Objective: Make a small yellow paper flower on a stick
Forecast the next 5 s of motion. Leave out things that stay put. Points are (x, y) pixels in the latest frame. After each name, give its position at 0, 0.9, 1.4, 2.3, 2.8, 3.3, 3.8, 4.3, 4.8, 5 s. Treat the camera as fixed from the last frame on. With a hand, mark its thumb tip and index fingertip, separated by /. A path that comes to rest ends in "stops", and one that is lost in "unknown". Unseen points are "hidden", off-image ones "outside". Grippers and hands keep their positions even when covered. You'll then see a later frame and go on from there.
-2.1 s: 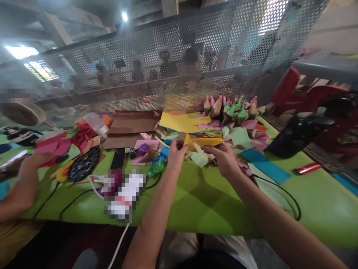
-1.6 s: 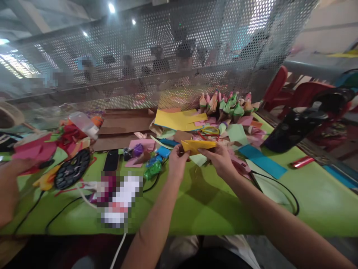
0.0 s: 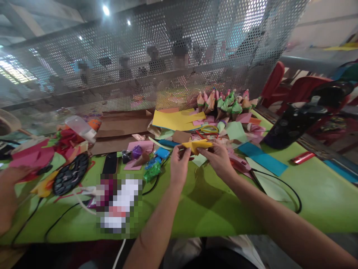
small folded yellow paper: (196, 146) (194, 146) (193, 147) (191, 147) (194, 145) (193, 147) (193, 150) (191, 147) stops
left hand: (191, 146)/(187, 148) (188, 145)/(185, 149) (187, 144)/(183, 147) (185, 144)/(184, 149) (189, 145)/(189, 148) (187, 146)/(187, 143) (194, 151)/(191, 155) (191, 150)/(189, 152) (190, 149)/(187, 156) (185, 146)/(184, 152)

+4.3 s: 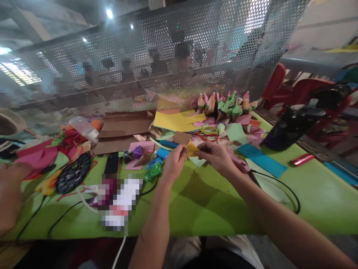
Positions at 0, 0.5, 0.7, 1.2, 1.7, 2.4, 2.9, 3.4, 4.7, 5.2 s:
small folded yellow paper: (191, 148) (191, 149) (189, 147) (184, 145) (181, 144) (187, 147) (186, 148) (189, 150) (191, 153) (193, 155)
red-handled scissors: (205, 135) (205, 135) (205, 135) (205, 135) (205, 135) (204, 133) (209, 158) (202, 173) stops
left hand: (191, 150)/(189, 153) (190, 150)/(188, 156) (186, 147)/(185, 153) (180, 144)/(177, 152) (176, 143)/(173, 152) (181, 146)/(177, 154) (181, 145)/(180, 153) (184, 147)/(182, 156) (186, 149)/(184, 157) (188, 151)/(187, 159)
right hand: (194, 152)/(196, 152) (193, 152)/(195, 152) (193, 153)/(197, 154) (204, 140)/(206, 147) (218, 130)/(214, 129) (214, 138)/(207, 129) (218, 164)/(211, 146) (217, 176)/(207, 160) (213, 173)/(210, 166) (213, 175)/(210, 164)

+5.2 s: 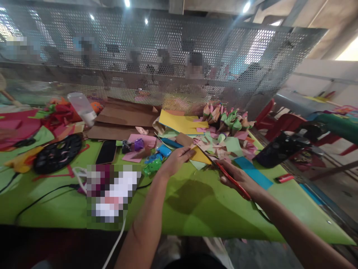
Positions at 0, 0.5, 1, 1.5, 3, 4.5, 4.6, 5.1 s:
small folded yellow paper: (200, 155) (199, 156) (196, 147) (199, 149) (191, 150) (189, 147) (188, 147) (196, 147)
red-handled scissors: (221, 168) (221, 168) (226, 147) (222, 145) (224, 164) (209, 136) (210, 136) (214, 138)
left hand: (197, 151)/(192, 159) (198, 151)/(194, 159) (191, 144)/(187, 152) (195, 146)/(192, 153) (200, 156)/(196, 155) (195, 151)/(190, 153) (195, 150)/(191, 152) (196, 150)/(193, 151)
right hand: (216, 178)/(211, 168) (214, 175)/(211, 168) (214, 154)/(216, 144) (206, 152)/(215, 142) (215, 176)/(215, 164) (214, 140)/(209, 133) (212, 139)/(208, 132) (199, 149)/(201, 152)

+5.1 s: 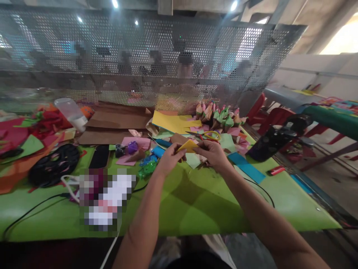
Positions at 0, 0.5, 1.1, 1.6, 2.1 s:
small folded yellow paper: (189, 146) (196, 154) (195, 155) (196, 155) (191, 153)
left hand: (188, 150)/(186, 150) (187, 146)/(186, 150) (186, 148)/(184, 152) (187, 149)/(186, 153) (181, 146)/(179, 150)

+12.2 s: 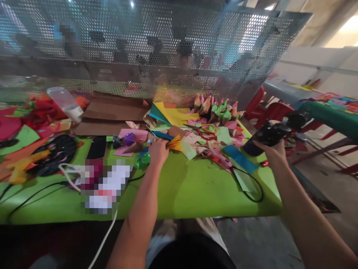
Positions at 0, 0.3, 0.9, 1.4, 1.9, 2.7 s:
small folded yellow paper: (175, 143) (177, 145) (172, 136) (171, 138) (175, 147) (187, 174)
thin stick: hidden hidden hidden (187, 149) (203, 154) (189, 173)
left hand: (167, 147)/(169, 143) (169, 146)/(170, 146) (165, 141)/(165, 140) (167, 144)/(167, 144) (171, 147)/(173, 146) (183, 186)/(189, 182)

